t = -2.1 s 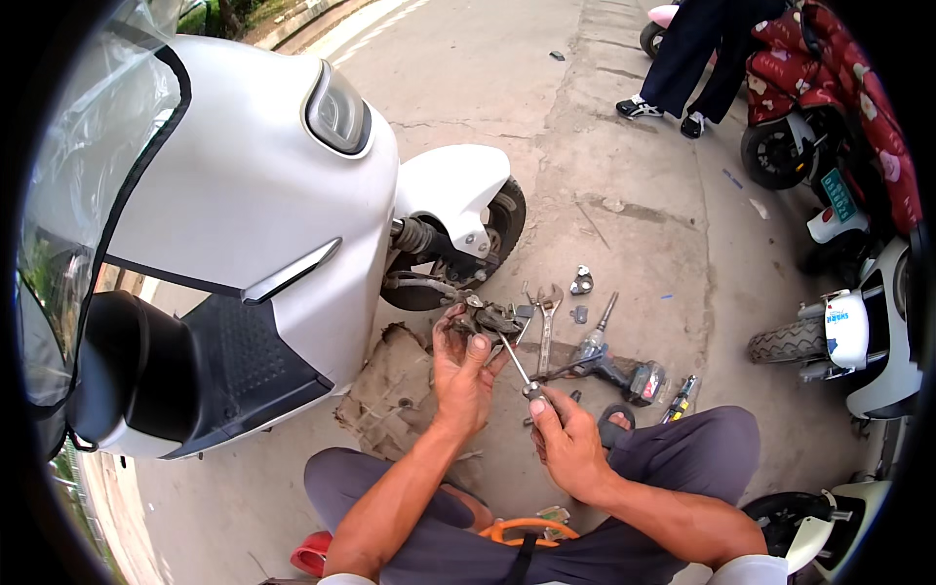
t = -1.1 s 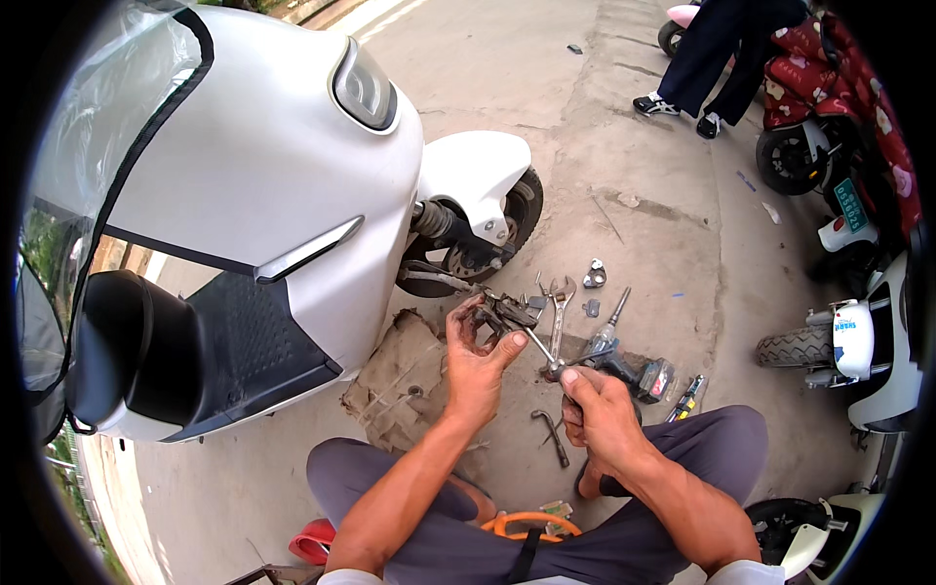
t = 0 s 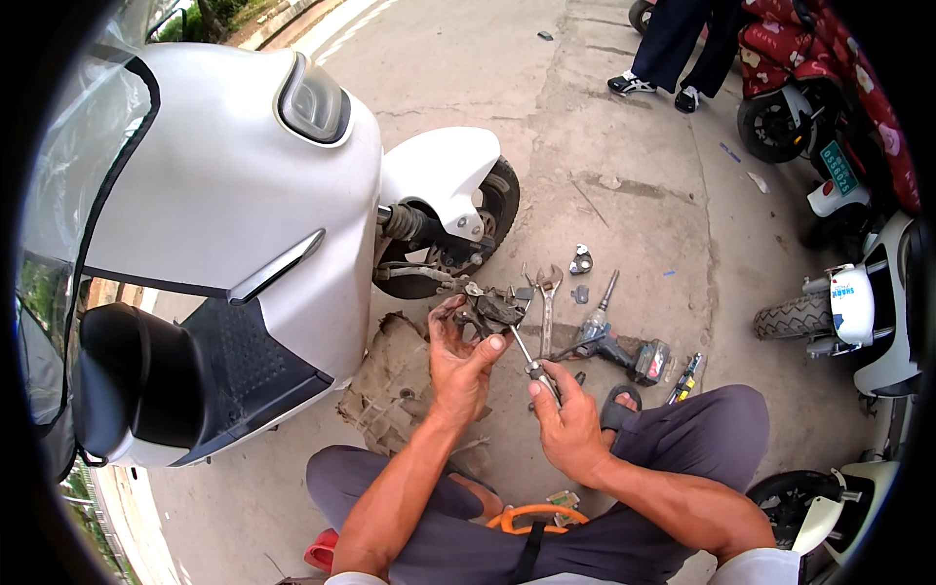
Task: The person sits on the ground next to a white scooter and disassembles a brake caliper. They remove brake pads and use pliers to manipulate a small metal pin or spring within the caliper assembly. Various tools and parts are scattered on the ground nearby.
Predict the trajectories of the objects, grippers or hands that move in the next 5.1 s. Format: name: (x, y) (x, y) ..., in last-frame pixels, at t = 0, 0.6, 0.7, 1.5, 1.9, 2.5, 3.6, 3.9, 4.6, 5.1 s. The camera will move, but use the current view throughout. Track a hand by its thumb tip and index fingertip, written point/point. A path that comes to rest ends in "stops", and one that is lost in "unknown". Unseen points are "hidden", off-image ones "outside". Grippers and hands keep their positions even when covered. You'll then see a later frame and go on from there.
dirty metal brake caliper: (490, 310) (484, 307) (481, 307) (467, 310) (460, 334) (435, 362) (421, 368) (422, 368) (464, 352) (465, 354)
black-handled screwdriver: (537, 373) (531, 365) (533, 364) (555, 394) (559, 394) (554, 408) stops
left hand: (501, 337)/(463, 300) (494, 331)/(461, 297) (496, 330)/(459, 296) (474, 328)/(447, 296) (438, 358)/(440, 307) (402, 386)/(421, 326) (373, 387)/(411, 329) (378, 385)/(414, 329) (470, 385)/(452, 330) (474, 389)/(451, 332)
right hand: (534, 386)/(543, 368) (541, 367)/(520, 373) (546, 362)/(522, 372) (555, 404)/(565, 382) (564, 408)/(574, 390) (489, 397)/(461, 318) (472, 377)/(447, 331) (468, 375)/(445, 335) (482, 372)/(508, 341) (485, 376)/(504, 346)

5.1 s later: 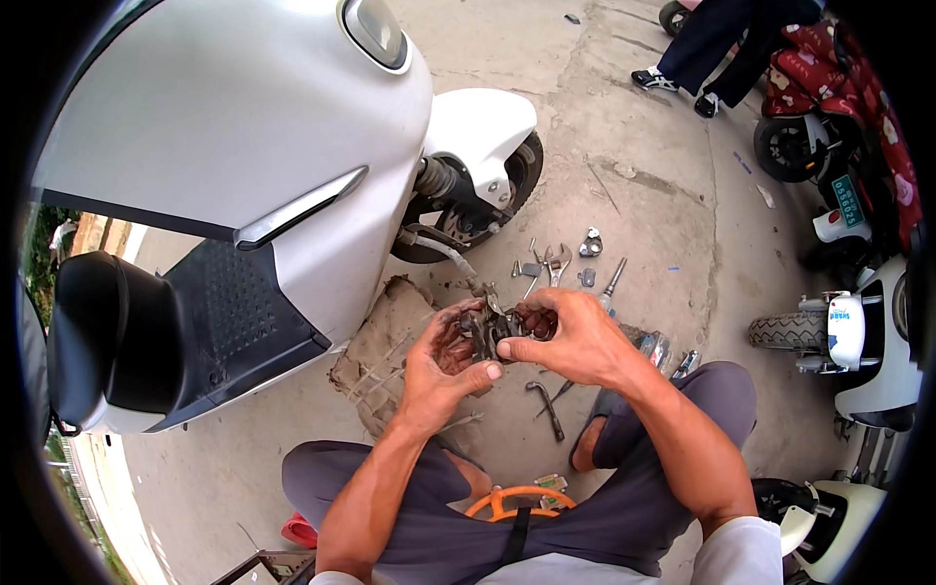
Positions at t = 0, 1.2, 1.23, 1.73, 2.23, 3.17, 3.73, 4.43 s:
dirty metal brake caliper: (491, 326) (489, 333) (488, 333) (488, 338) (490, 340) (488, 341) stops
right hand: (512, 352)/(528, 322) (515, 358)/(528, 319) (514, 360)/(527, 321) (519, 364)/(523, 317) (525, 367)/(525, 316) (529, 369)/(523, 315) (526, 370)/(525, 321) (518, 382)/(507, 320)

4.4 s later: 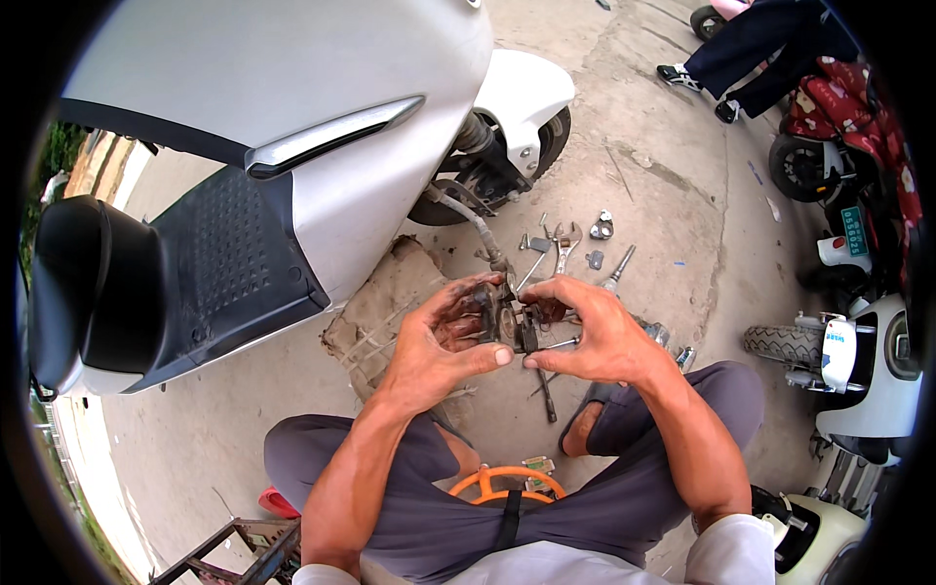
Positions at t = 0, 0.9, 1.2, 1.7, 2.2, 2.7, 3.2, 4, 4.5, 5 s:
worn dark brake pad: hidden hidden hidden hidden (547, 300) (599, 258) (624, 240) (614, 239) (635, 225) (620, 225)
left hand: (514, 355)/(492, 275) (502, 349)/(484, 274) (502, 349)/(484, 274) (499, 349)/(483, 274) (498, 348)/(482, 273) stops
right hand: (535, 361)/(530, 294) (543, 328)/(533, 296) (544, 323)/(533, 293) (543, 320)/(530, 295) (548, 313)/(535, 289) (581, 264)/(570, 265) (595, 247)/(581, 245) (590, 246)/(590, 236) (609, 234)/(609, 232) (614, 223)/(615, 227)

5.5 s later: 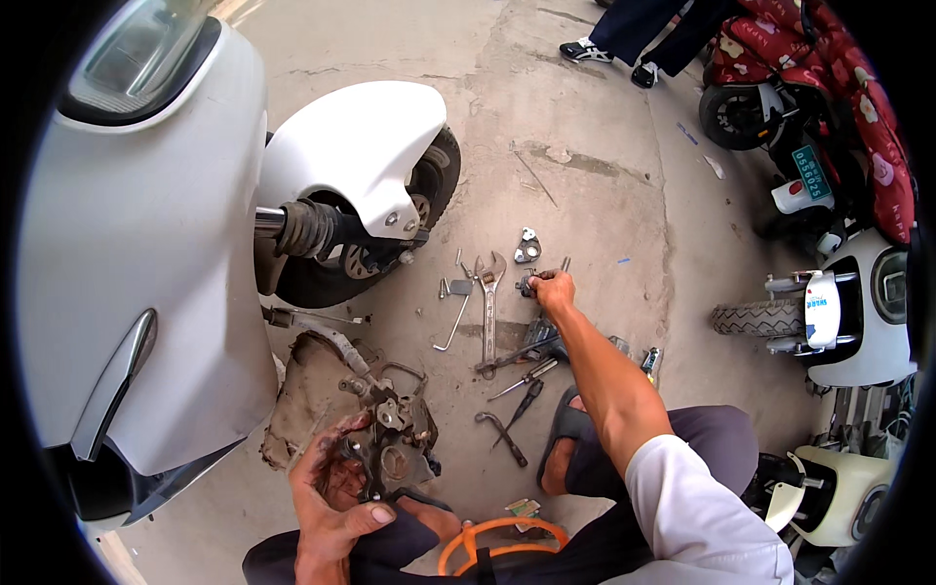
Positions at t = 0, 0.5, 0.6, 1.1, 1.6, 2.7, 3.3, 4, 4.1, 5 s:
dirty metal brake caliper: (395, 450) (392, 455) (391, 454) (398, 436) (397, 448) (388, 448) (393, 439) (394, 451) (391, 453) (375, 465)
worn dark brake pad: hidden hidden hidden hidden (430, 421) (562, 240) (704, 188) (474, 383) (473, 389) (441, 430)
left hand: (392, 514)/(352, 418) (390, 527)/(347, 430) (392, 524)/(353, 435) (398, 486)/(365, 390) (381, 493)/(366, 394) (380, 497)/(361, 396) (384, 485)/(364, 388) (387, 498)/(368, 396) (383, 502)/(367, 396) (330, 508)/(350, 398)
right hand: (528, 278)/(536, 280) (526, 246)/(537, 245) (531, 246)/(542, 243) (500, 243)/(504, 228) (463, 447)/(416, 384) (566, 317)/(577, 186) (723, 225)/(686, 147) (488, 373)/(455, 363) (490, 379)/(445, 370) (459, 461)/(422, 404)

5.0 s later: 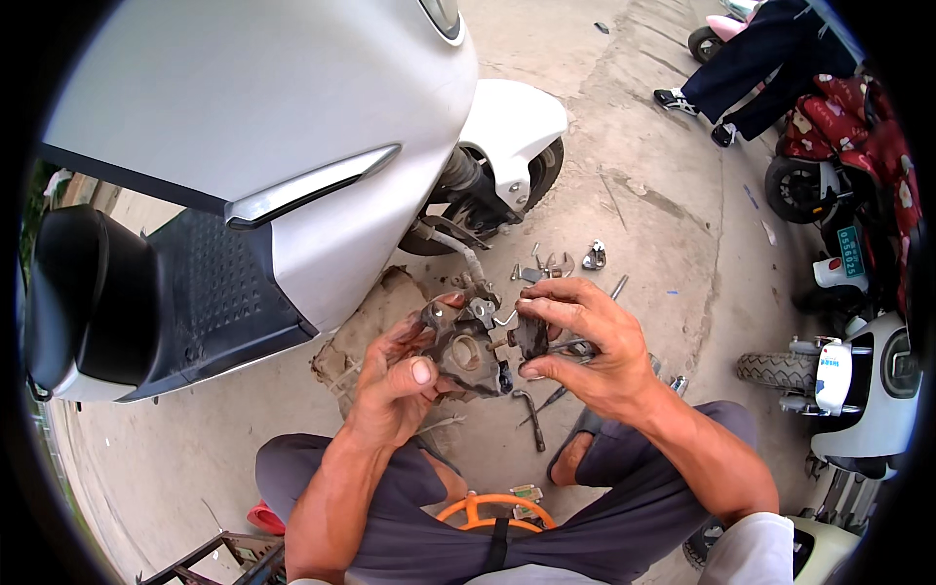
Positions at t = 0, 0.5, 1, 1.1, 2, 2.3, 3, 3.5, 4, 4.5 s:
dirty metal brake caliper: (471, 350) (469, 350) (467, 350) (468, 350) (461, 347) (479, 351) (469, 343) (487, 311) (451, 267) (428, 255)
worn dark brake pad: (531, 335) (530, 334) (510, 345) (511, 344) (518, 335) (523, 343) (558, 292) (599, 239) (626, 240) (683, 221)
left hand: (430, 366)/(458, 301) (434, 369)/(459, 301) (438, 373)/(459, 305) (439, 371)/(460, 303) (426, 368)/(456, 302) (450, 380)/(461, 308) (446, 369)/(460, 300) (507, 337)/(470, 283) (471, 283)/(419, 251) (450, 271)/(393, 260)
right hand: (532, 370)/(527, 305) (532, 371)/(525, 303) (521, 374)/(504, 315) (520, 373)/(506, 313) (524, 370)/(516, 311) (531, 374)/(514, 320) (549, 332)/(559, 264) (590, 259)/(600, 221) (623, 253)/(621, 221) (694, 229)/(679, 206)

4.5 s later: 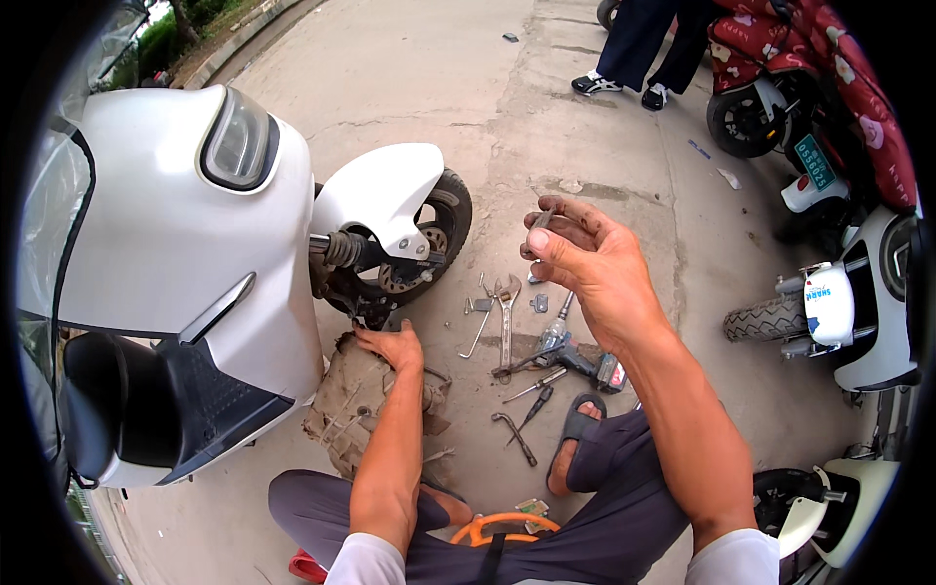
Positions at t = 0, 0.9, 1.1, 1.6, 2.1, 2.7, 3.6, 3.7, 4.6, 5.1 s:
worn dark brake pad: (540, 303) (545, 310) (541, 305) (499, 265) (460, 306) (457, 323) (450, 360) (453, 365) (421, 385) (419, 396)
worn dark brake pad: (540, 225) (636, 266) (623, 257) (522, 260) (473, 300) (429, 273) (481, 364) (484, 369) (441, 370) (440, 382)
left hand: (406, 320)/(355, 323) (541, 315)/(538, 303) (543, 318)/(536, 310) (504, 279)/(488, 275) (474, 313)/(464, 314) (386, 288)/(376, 287) (448, 357)/(443, 350) (448, 359)/(444, 351) (437, 398)/(431, 374) (433, 411)/(427, 386)
right hand: (537, 234)/(546, 209) (650, 248)/(636, 256) (633, 239)/(621, 260) (533, 275)/(543, 256) (478, 312)/(487, 297) (423, 286)/(436, 277) (487, 376)/(497, 357) (488, 379)/(497, 360) (448, 397)/(448, 355) (448, 411)/(443, 359)

